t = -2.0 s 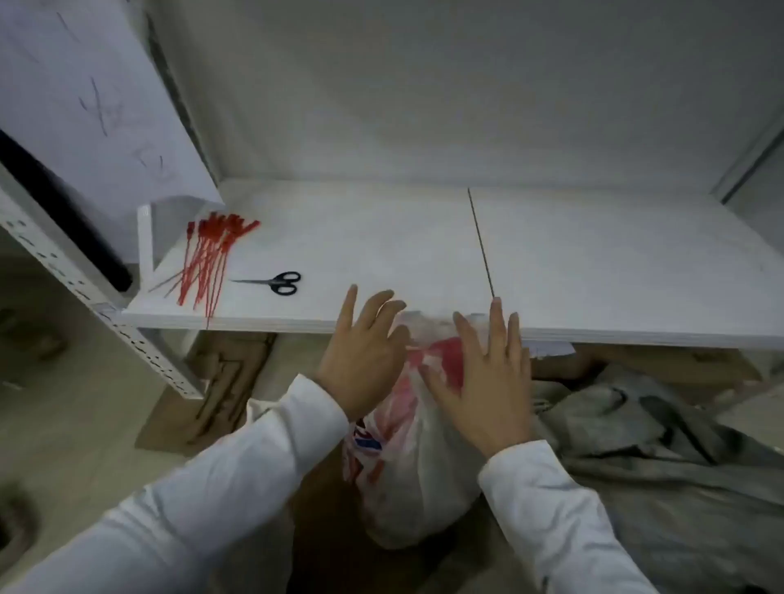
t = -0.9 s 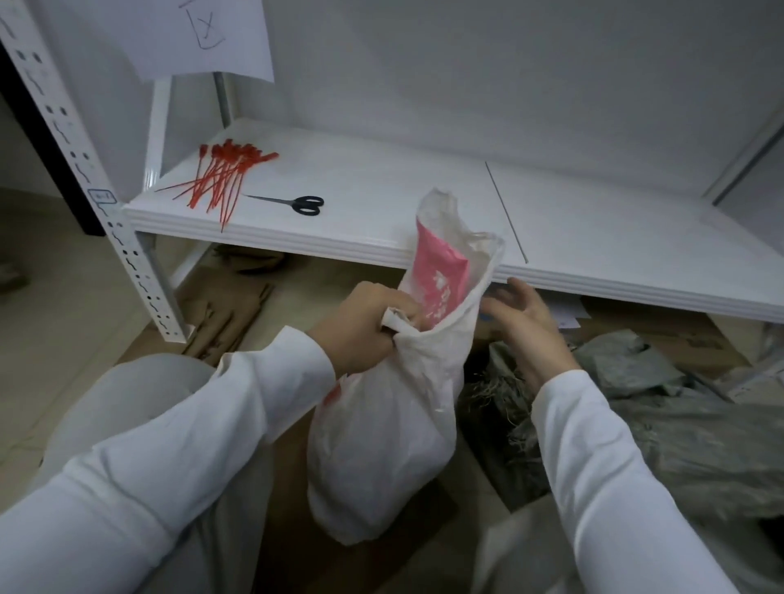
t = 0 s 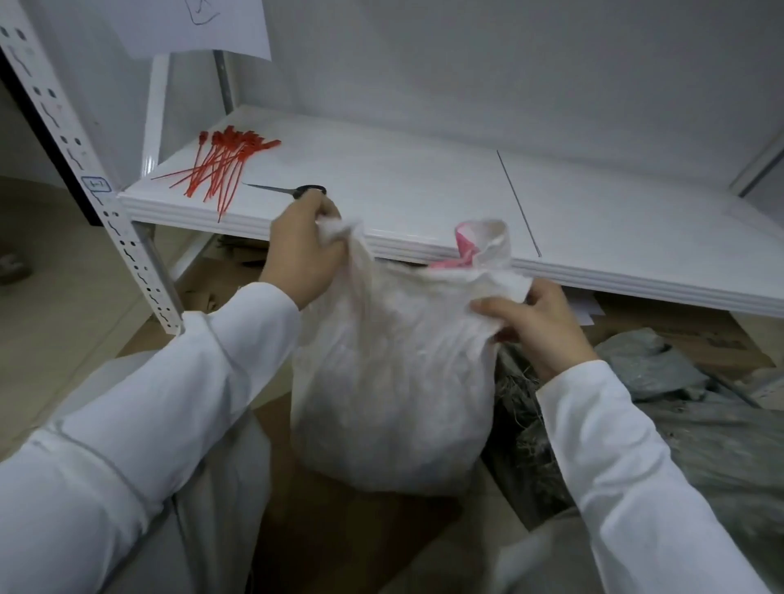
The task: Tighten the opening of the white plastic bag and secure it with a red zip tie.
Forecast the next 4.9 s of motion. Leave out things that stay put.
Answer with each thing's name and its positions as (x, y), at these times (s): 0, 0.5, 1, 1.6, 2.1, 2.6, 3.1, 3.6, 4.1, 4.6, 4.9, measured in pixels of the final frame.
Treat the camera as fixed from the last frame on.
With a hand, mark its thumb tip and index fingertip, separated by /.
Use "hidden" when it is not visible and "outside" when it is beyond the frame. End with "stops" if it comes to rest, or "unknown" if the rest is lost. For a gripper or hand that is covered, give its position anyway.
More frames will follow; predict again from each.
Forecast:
white and pink plastic bag: (398, 367) (390, 383) (383, 390) (385, 373) (375, 386) (386, 369) (379, 392) (382, 385) (384, 396) (388, 400) (384, 406)
left hand: (341, 230)/(336, 228) (389, 256)/(368, 276) (354, 306)/(363, 297) (285, 233)/(296, 221) (342, 271)/(358, 234) (348, 263)/(345, 204) (416, 366)/(402, 274) (409, 329)/(392, 308) (425, 375)/(402, 295) (425, 384)/(408, 307) (420, 388)/(411, 322)
right hand: (472, 307)/(474, 291) (493, 273)/(522, 251) (448, 281)/(465, 282) (533, 298)/(533, 278) (436, 329)/(467, 256) (448, 304)/(448, 298) (410, 307)/(400, 302) (433, 348)/(437, 303) (434, 343)/(438, 353) (433, 300)/(428, 319) (399, 325)/(394, 334)

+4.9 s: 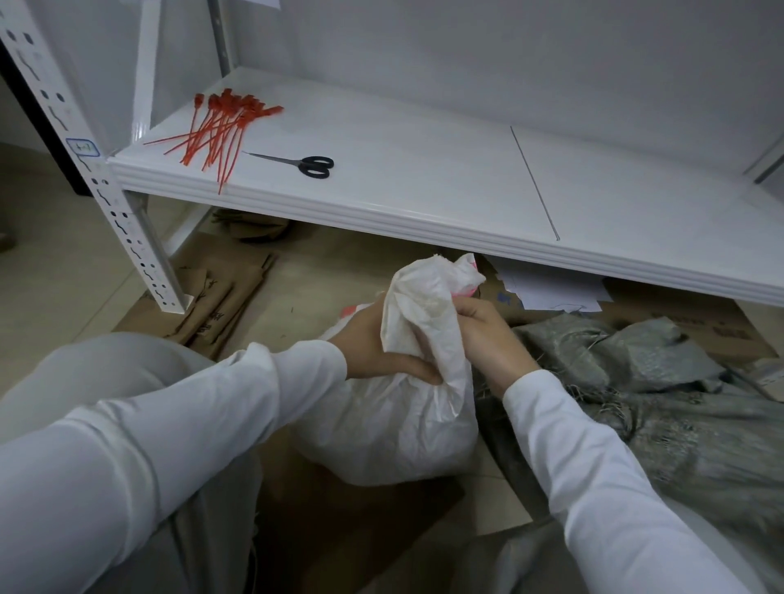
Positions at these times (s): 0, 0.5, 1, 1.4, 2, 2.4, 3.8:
white and pink plastic bag: (402, 394) (409, 390) (400, 394) (398, 389) (386, 400) (401, 376) (423, 394)
left hand: (439, 377)/(428, 307) (439, 370)/(423, 303) (451, 376)/(425, 288) (439, 344)/(418, 296) (448, 310)/(426, 273) (458, 315)/(436, 281) (426, 296)/(411, 324)
right hand: (419, 310)/(414, 319) (478, 283)/(489, 278) (449, 284)/(434, 284) (444, 312)/(427, 278) (368, 366)/(417, 294) (426, 336)/(430, 316) (437, 319)/(453, 319)

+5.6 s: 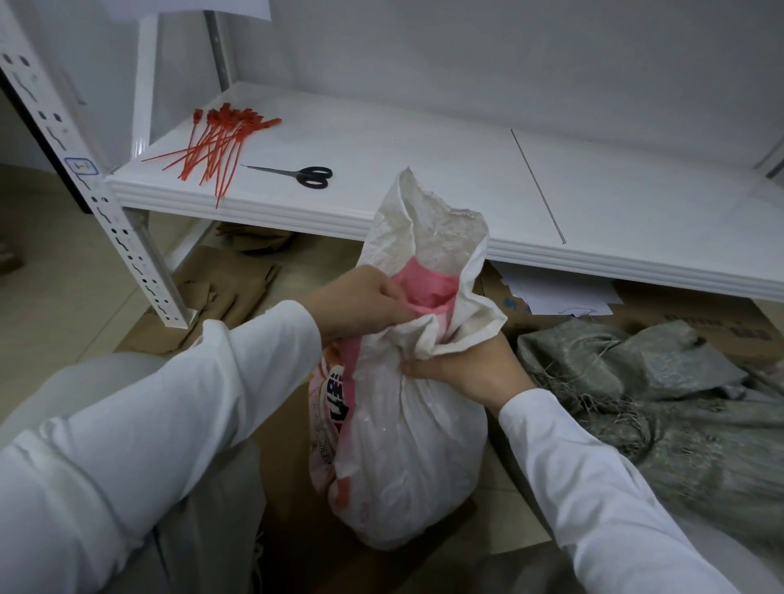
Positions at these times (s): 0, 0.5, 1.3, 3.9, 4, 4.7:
white and pink plastic bag: (404, 398) (404, 400) (431, 392) (397, 383) (401, 383) (426, 387)
left hand: (422, 320)/(399, 333) (435, 293)/(427, 304) (418, 395)/(420, 275) unknown
right hand: (399, 369)/(410, 345) (377, 375)/(402, 332) (437, 339)/(447, 306) (412, 326)/(421, 322) unknown

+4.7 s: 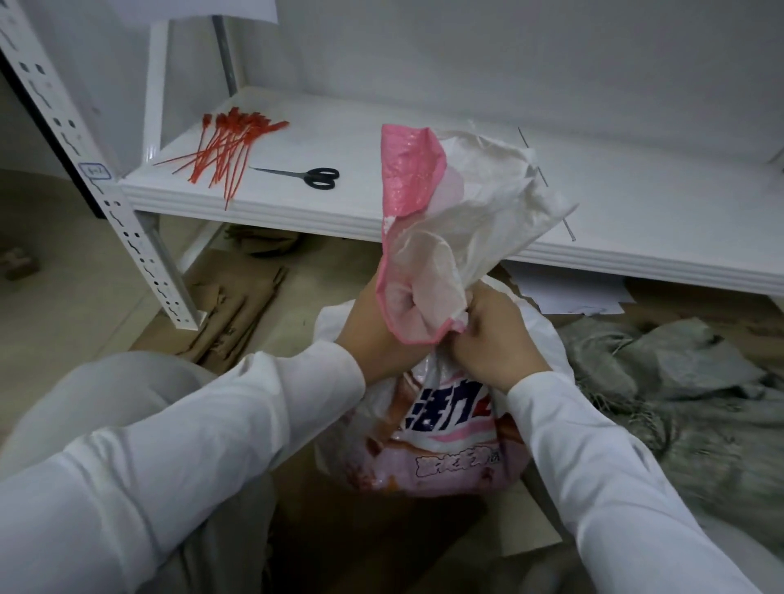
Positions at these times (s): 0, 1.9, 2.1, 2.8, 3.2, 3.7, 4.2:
white and pink plastic bag: (435, 386) (427, 402) (411, 389) (410, 369) (412, 380) (394, 389) (385, 403)
left hand: (440, 314)/(435, 297) (431, 302)/(419, 302) (440, 283)/(406, 305) (434, 282)/(421, 282) (430, 346)/(421, 271) (436, 287)/(406, 304) (409, 277)/(400, 297)
right hand: (447, 325)/(447, 322) (439, 336)/(434, 311) (444, 319)/(456, 297) (433, 331)/(429, 298) (442, 334)/(420, 332) (440, 335)/(428, 326) (395, 322)/(436, 317)

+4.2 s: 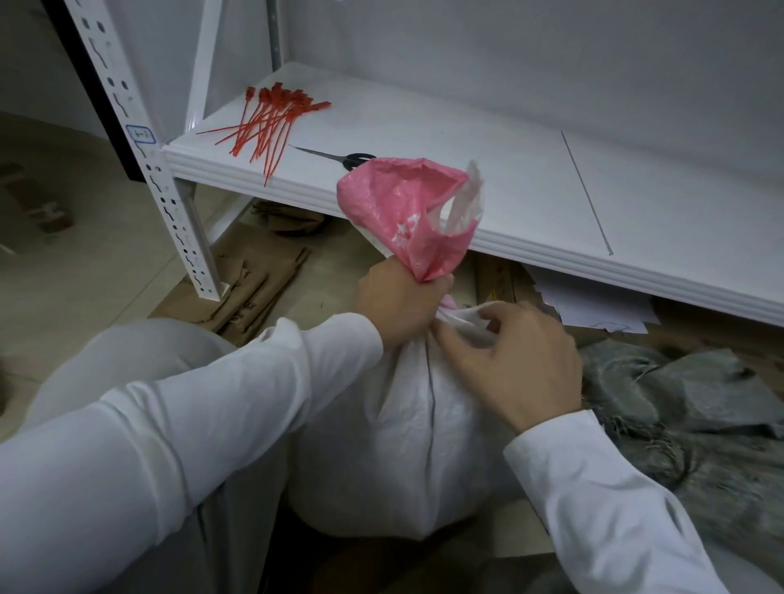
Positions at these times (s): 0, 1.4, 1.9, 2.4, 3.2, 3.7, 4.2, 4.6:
white and pink plastic bag: (410, 398) (441, 411) (448, 419) (438, 416) (460, 419) (458, 412) (455, 405) (441, 413)
left hand: (447, 275)/(435, 294) (481, 307)/(453, 327) (470, 327)/(455, 311) (470, 296)/(450, 313) (485, 309)/(461, 333) unknown

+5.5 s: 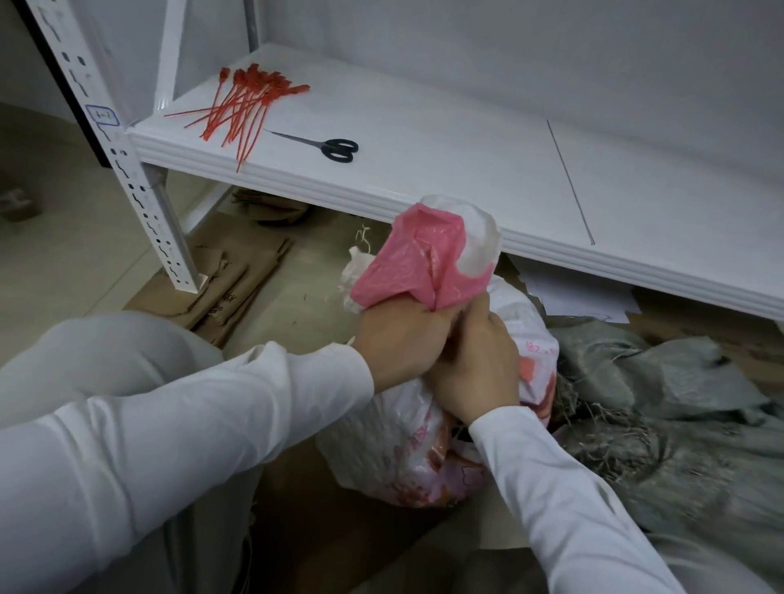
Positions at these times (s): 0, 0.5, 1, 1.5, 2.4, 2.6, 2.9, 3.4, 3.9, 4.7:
white and pink plastic bag: (419, 398) (418, 385) (409, 395) (416, 387) (439, 389) (435, 391) (417, 394) (409, 404) (400, 397) (432, 394)
left hand: (464, 287)/(451, 327) (452, 292)/(434, 321) (470, 291)/(443, 298) (474, 291)/(446, 315) (498, 293)/(477, 294) (499, 285)/(492, 271) (495, 278)/(457, 294) (472, 286)/(437, 286) (456, 299)/(451, 302) (487, 303)/(462, 281)
right hand: (428, 346)/(462, 294) (450, 322)/(453, 333) (441, 325)/(438, 317) (448, 321)/(444, 304) (456, 314)/(471, 283) (451, 313)/(464, 280) (437, 317)/(451, 293) (429, 326)/(442, 319) (438, 337)/(447, 329) (470, 334)/(469, 319)

